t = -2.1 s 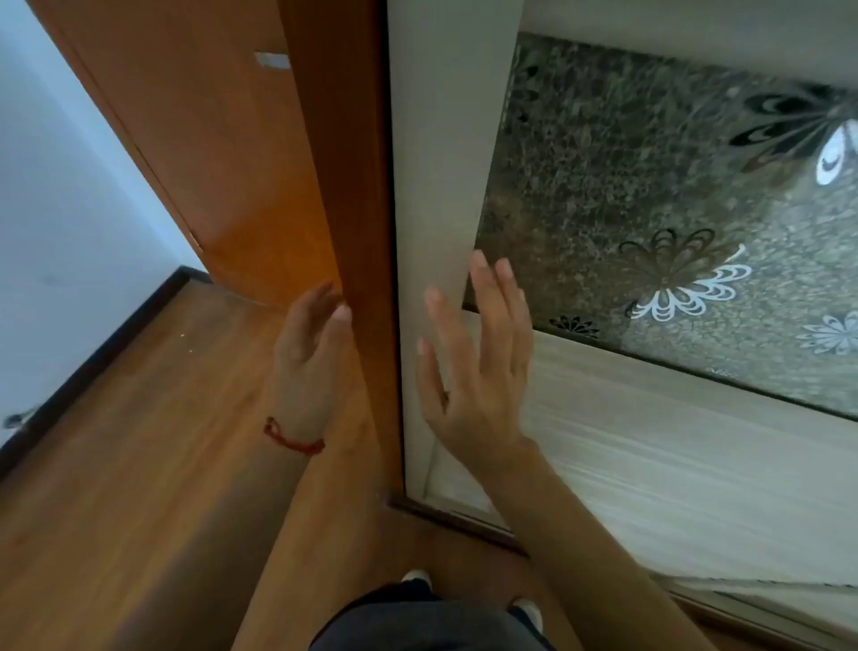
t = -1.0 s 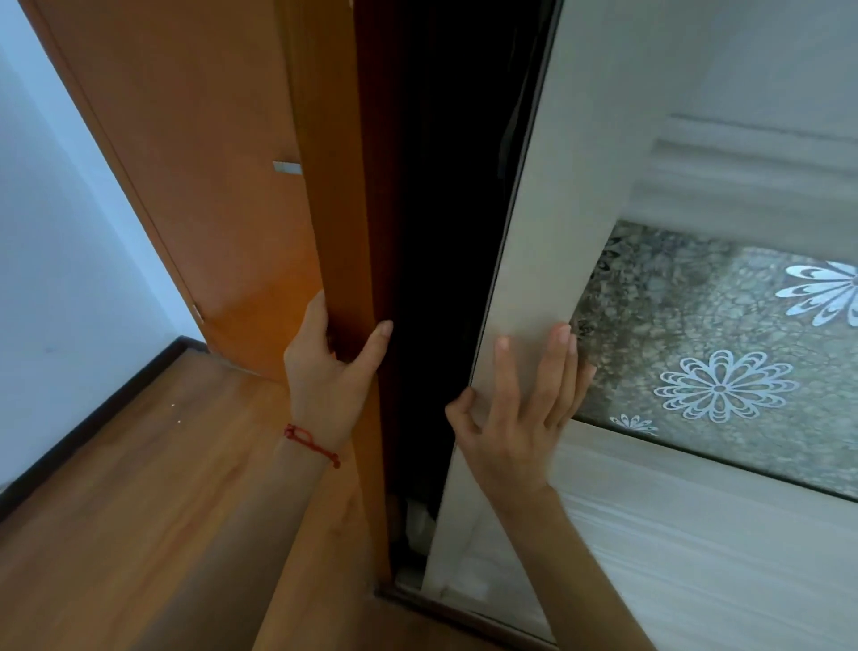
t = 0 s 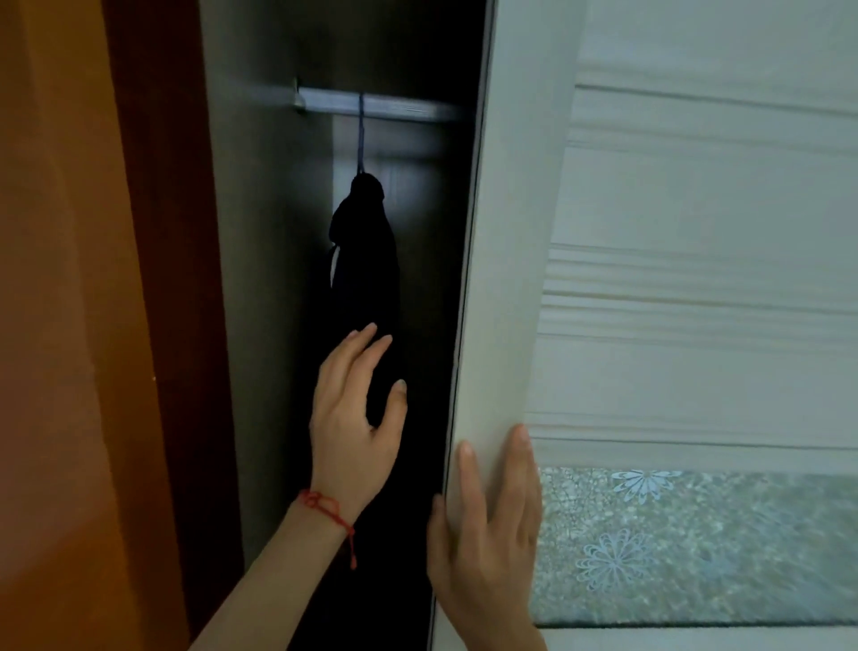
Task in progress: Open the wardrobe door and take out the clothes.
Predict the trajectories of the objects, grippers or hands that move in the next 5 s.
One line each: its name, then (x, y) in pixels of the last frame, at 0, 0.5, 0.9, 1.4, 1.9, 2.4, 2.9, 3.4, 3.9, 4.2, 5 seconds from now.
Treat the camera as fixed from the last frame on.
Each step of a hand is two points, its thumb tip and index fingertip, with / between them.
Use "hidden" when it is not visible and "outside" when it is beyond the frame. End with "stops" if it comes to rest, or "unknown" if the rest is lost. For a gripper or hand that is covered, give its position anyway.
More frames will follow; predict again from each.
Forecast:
white sliding wardrobe door: (670, 362) outside outside outside outside outside stops
navy pants on purple hanger: hidden (518, 397) (518, 397) (527, 392) (523, 402) (530, 387) (521, 370) (508, 344) (543, 357) (564, 432) outside
brown T-shirt on blue hanger: hidden hidden (695, 382) (695, 382) (695, 382) (695, 382) (656, 385) (652, 341) (661, 377) (682, 456) hidden
left hand: (399, 377)/(389, 332) (527, 284)/(514, 249) (615, 246)/(581, 215) (607, 274)/(599, 256) (597, 280)/(591, 269) (596, 261)/(589, 252) (552, 223)/(544, 204) (538, 208)/(544, 207) (576, 230)/(593, 222) (593, 314)/(614, 308) outside
right hand: (442, 488)/(467, 436) (602, 491)/(636, 445) (731, 492)/(773, 454) outside outside (788, 252)/(772, 239) (680, 248)/(684, 261) (690, 212)/(699, 233) (716, 248)/(731, 271) (758, 339)/(766, 371) unknown

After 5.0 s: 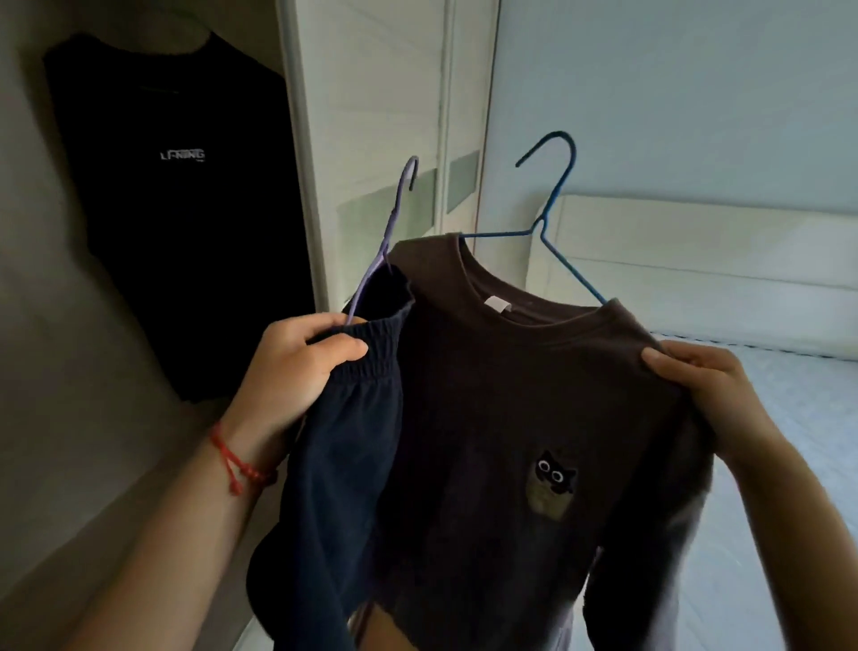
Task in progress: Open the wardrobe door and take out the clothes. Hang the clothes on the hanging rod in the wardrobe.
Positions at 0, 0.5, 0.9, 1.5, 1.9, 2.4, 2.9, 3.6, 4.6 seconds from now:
navy pants on purple hanger: (335, 483) (550, 488) (644, 647) outside stops
brown T-shirt on blue hanger: (530, 470) (774, 567) outside (615, 624) stops
black Li-Ning T-shirt on blue hanger: (188, 215) (188, 215) (188, 215) (188, 215) (188, 215) (188, 215) (202, 131) (151, 101) outside
left hand: (366, 341)/(385, 333) (654, 396)/(684, 393) (755, 548)/(765, 547) (667, 585)/(664, 580) (393, 439)/(388, 431) (78, 243)/(76, 222) outside outside unknown
right hand: (631, 352)/(622, 363) outside outside (750, 629)/(750, 622) (456, 425)/(453, 421) (195, 178)/(191, 178) (180, 55)/(192, 45) (109, 20)/(116, 34) outside

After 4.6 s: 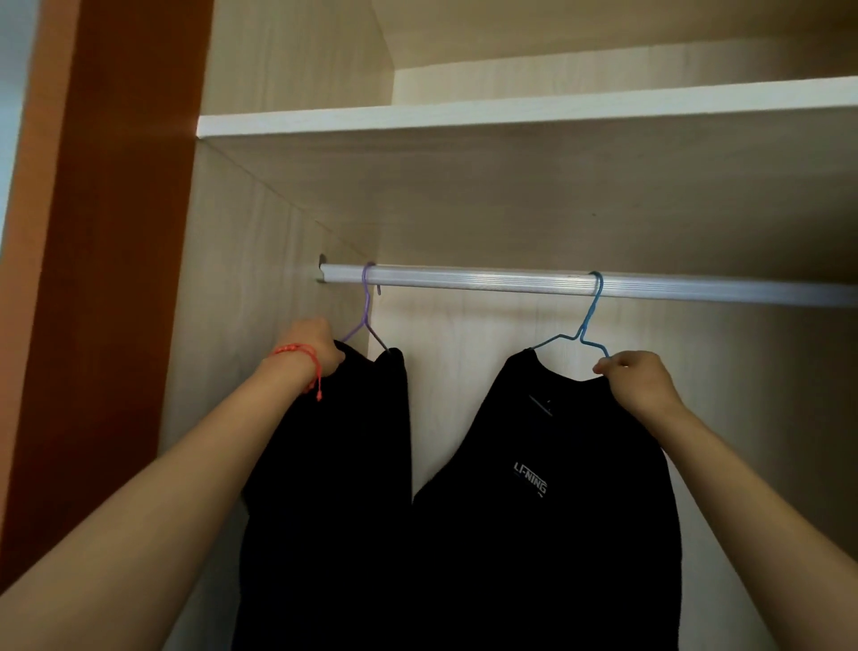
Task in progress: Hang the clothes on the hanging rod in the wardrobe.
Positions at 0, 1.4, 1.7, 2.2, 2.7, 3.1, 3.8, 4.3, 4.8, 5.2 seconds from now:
black pants on purple hanger: (335, 497) (360, 614) outside outside outside outside hidden hidden hidden hidden
black Li-Ning T-shirt on blue hanger: (556, 517) (550, 645) outside outside outside hidden hidden hidden hidden hidden
left hand: (339, 351)/(321, 346) (391, 450)/(398, 448) (406, 521)/(409, 521) outside outside outside unknown
right hand: (605, 363)/(592, 369) (565, 470)/(552, 478) (592, 539)/(580, 545) outside outside unknown

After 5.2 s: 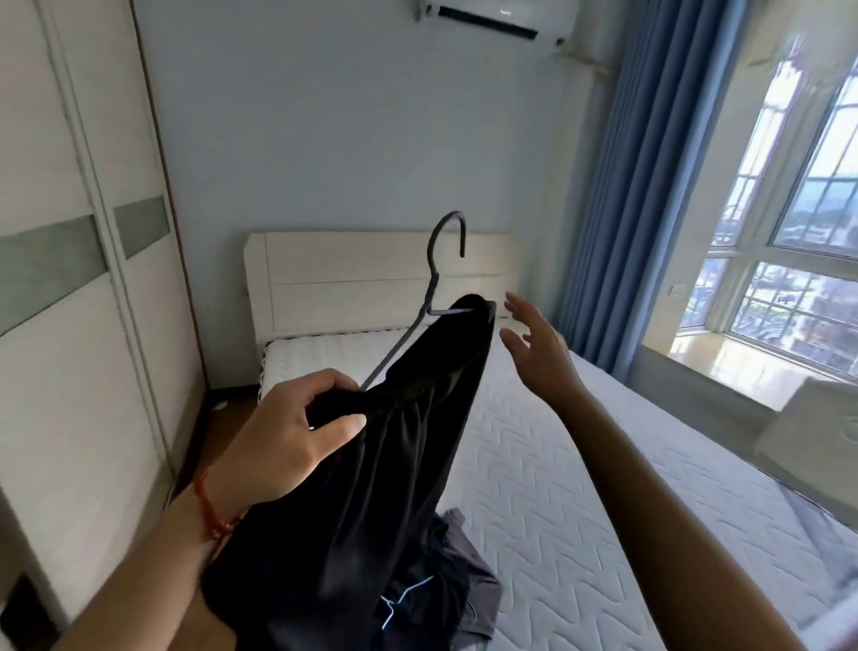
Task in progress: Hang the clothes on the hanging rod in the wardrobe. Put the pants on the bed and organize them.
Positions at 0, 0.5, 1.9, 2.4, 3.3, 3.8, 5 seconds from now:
black pants on purple hanger: (355, 510) (451, 481) outside outside (757, 433) (700, 485) (733, 500)
left hand: (372, 412)/(371, 398) (443, 381)/(452, 364) outside (842, 353)/(825, 353) (724, 359)/(716, 362) (665, 421)/(651, 414) (759, 566)/(761, 567)
right hand: (502, 329)/(504, 293) (659, 340)/(650, 321) outside outside (806, 365)/(803, 362) (718, 423)/(719, 419) (801, 546)/(811, 547)

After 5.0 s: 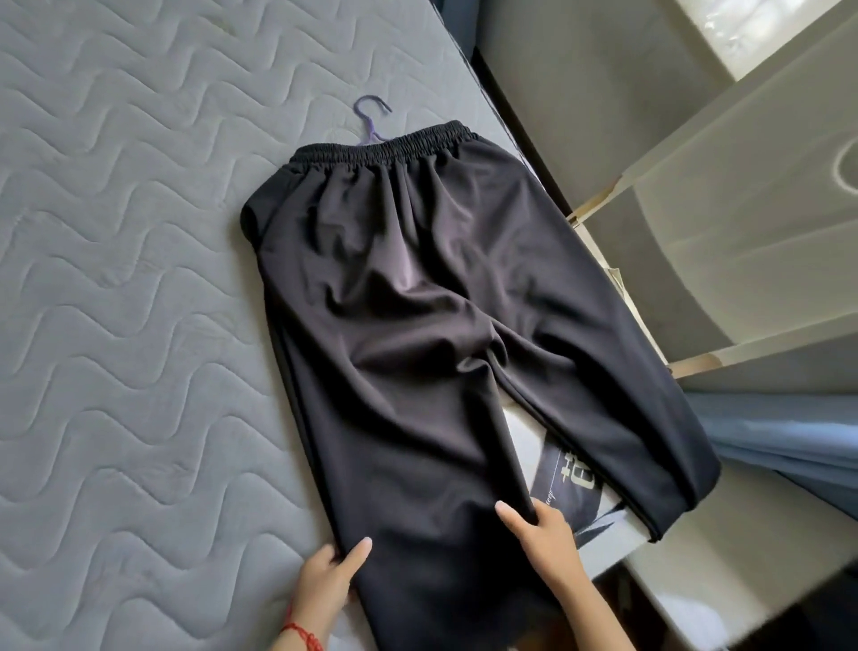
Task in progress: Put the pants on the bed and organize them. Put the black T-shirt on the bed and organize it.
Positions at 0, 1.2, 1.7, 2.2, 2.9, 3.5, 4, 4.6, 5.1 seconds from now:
black pants on purple hanger: (449, 356) (437, 359) (424, 352) (431, 351) (437, 362) stops
left hand: (371, 546)/(369, 554) (384, 557)/(388, 488) (547, 495)/(528, 506) (539, 501)/(544, 509) outside outside unknown
right hand: (495, 503)/(504, 521) (570, 534)/(577, 528) (648, 479)/(660, 472) (713, 469)/(722, 459) (601, 592)/(587, 572) outside outside outside outside

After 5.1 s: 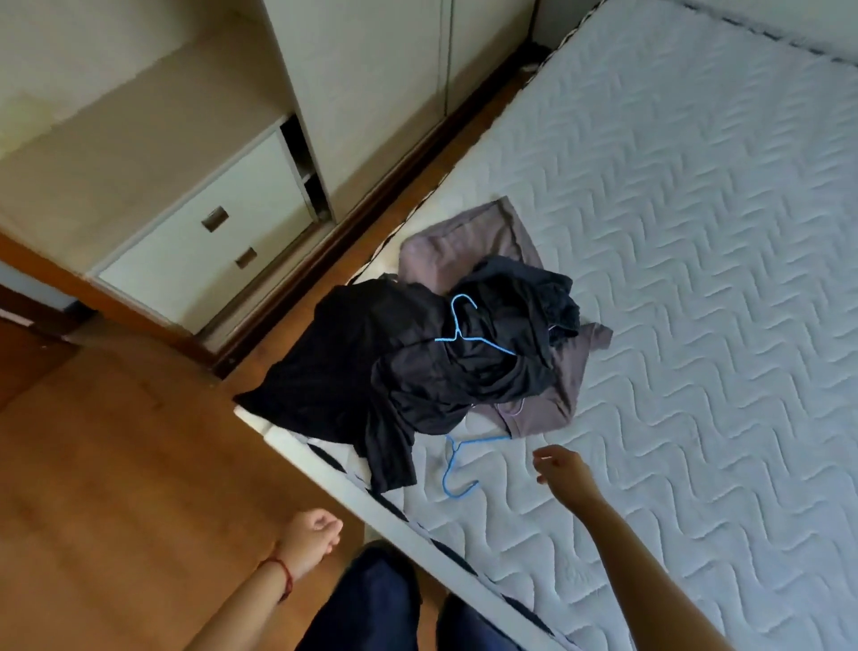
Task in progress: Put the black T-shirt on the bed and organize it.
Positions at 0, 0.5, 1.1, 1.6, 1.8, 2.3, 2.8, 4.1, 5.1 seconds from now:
black Li-Ning T-shirt on blue hanger: (375, 369) (375, 369) (379, 356) (411, 348) (424, 310) (77, 416) hidden hidden outside
left hand: (338, 522)/(342, 532) (396, 351)/(395, 345) (407, 352)/(399, 358) (371, 272)/(366, 271) (345, 142)/(339, 150) unknown
right hand: (537, 462)/(530, 458) (535, 366)/(537, 359) (527, 368)/(526, 367) (572, 297)/(574, 302) (637, 232)/(633, 239) unknown

